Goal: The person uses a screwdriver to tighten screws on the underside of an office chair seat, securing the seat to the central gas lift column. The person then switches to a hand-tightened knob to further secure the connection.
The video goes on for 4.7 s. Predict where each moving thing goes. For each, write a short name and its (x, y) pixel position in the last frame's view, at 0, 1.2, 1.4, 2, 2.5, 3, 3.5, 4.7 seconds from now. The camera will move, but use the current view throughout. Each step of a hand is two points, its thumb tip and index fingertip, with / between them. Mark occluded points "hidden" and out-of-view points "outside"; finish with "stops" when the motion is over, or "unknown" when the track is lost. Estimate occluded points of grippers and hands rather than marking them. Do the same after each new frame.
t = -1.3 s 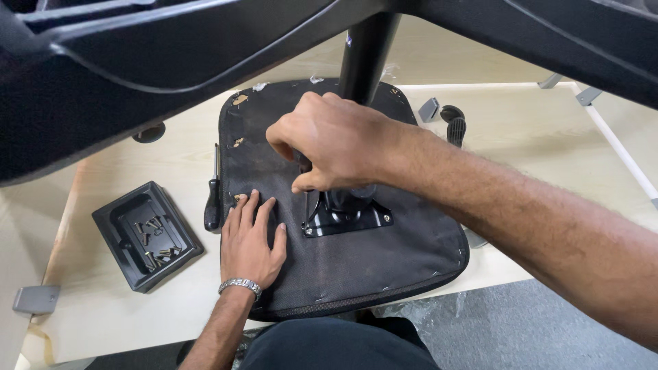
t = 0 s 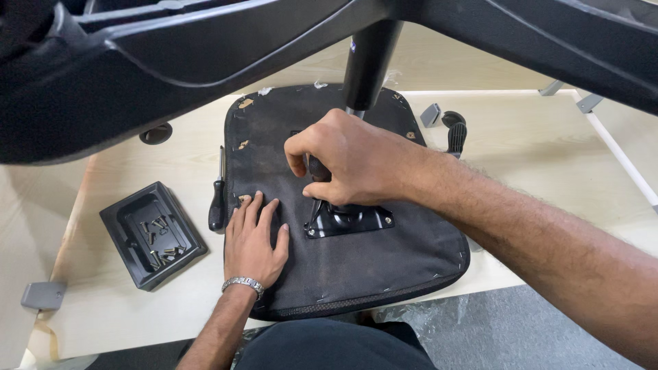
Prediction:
black-handled screwdriver: (319, 178) (328, 177) (329, 179) (330, 186) (330, 184) (330, 186) (310, 210) (316, 174)
right hand: (310, 189)/(310, 176) (324, 187)/(312, 157) (326, 189)/(312, 163) (333, 195)/(325, 181) (350, 180)/(332, 184) (352, 187)/(330, 189) (284, 185)/(283, 158) (320, 173)/(310, 154)

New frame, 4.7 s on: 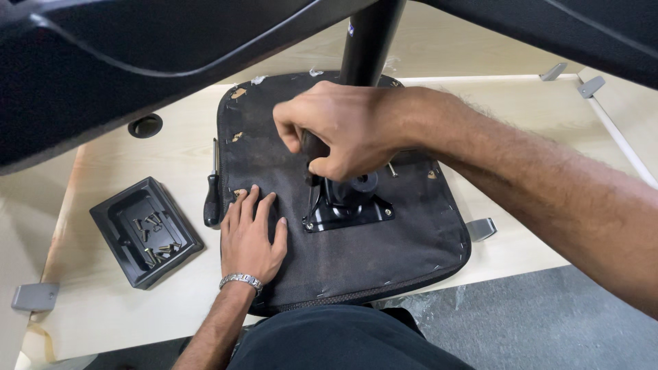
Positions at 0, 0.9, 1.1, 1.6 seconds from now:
right hand: (317, 167)/(307, 147) (323, 200)/(307, 174) (314, 206)/(303, 176) (313, 194)/(304, 168)

